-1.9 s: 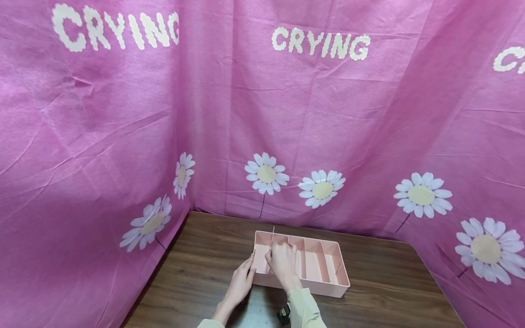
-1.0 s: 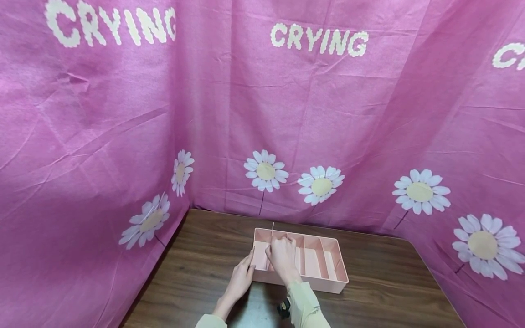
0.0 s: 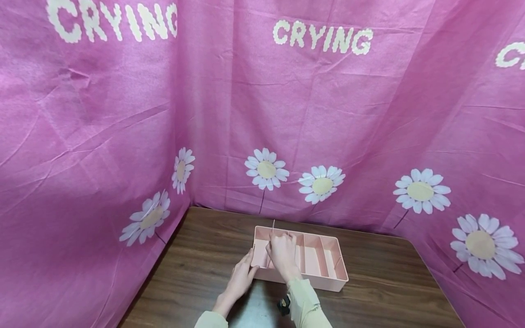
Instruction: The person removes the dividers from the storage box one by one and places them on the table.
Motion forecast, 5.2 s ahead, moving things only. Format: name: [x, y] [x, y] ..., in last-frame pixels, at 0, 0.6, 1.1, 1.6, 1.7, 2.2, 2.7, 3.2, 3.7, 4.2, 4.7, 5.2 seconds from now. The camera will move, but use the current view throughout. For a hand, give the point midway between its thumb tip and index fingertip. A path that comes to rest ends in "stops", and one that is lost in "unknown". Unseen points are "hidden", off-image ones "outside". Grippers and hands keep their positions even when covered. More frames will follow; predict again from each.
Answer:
pink plastic divider: [272, 241] [270, 241] [270, 241] [271, 242] [270, 242] [271, 241] [268, 239] [273, 242] [302, 254] [351, 265] [386, 289] [386, 295]

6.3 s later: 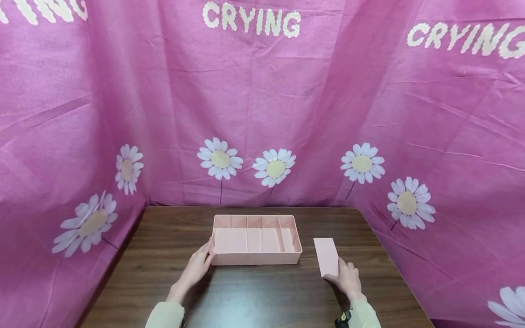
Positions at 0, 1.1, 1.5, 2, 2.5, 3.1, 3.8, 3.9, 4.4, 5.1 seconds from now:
right hand: [339, 271] [318, 247] [269, 235] [251, 235] [253, 240] [252, 240] [254, 236] stops

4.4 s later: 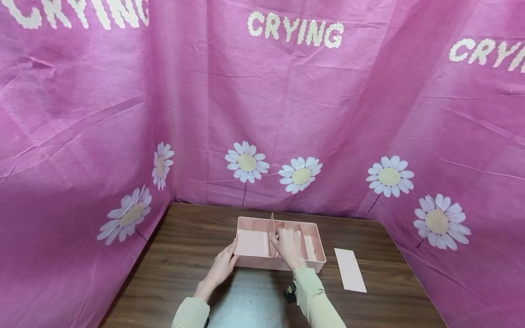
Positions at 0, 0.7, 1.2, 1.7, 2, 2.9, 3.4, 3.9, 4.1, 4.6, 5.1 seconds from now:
pink plastic divider: [272, 234] [273, 234] [273, 232] [278, 230] [290, 232] [352, 281] [371, 319] [367, 327] stops
right hand: [281, 239] [282, 238] [284, 238] [289, 237] [304, 241] [371, 290] outside outside outside outside [375, 327]

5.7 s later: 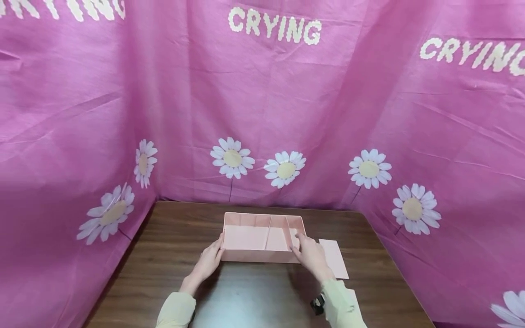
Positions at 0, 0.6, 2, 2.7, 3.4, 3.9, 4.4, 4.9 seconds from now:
pink plastic divider: [268, 233] [268, 232] [270, 229] [271, 227] [273, 226] [277, 228] [292, 246] [303, 276]
right hand: [300, 245] [271, 236] [277, 236] [278, 229] [283, 229] [289, 230] [306, 249] [319, 279]

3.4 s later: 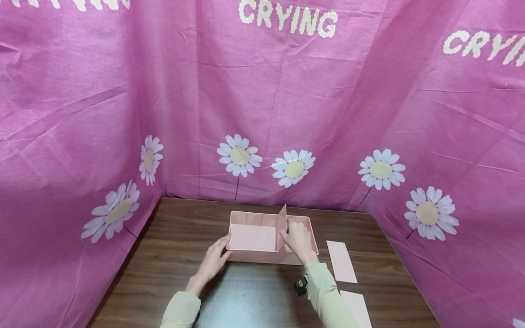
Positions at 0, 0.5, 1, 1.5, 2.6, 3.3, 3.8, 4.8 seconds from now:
pink plastic divider: [281, 228] [286, 230] [302, 250] [313, 281] [316, 312] [312, 318] [312, 317] [310, 311]
right hand: [291, 231] [298, 232] [316, 253] [330, 285] [333, 318] outside outside [317, 254]

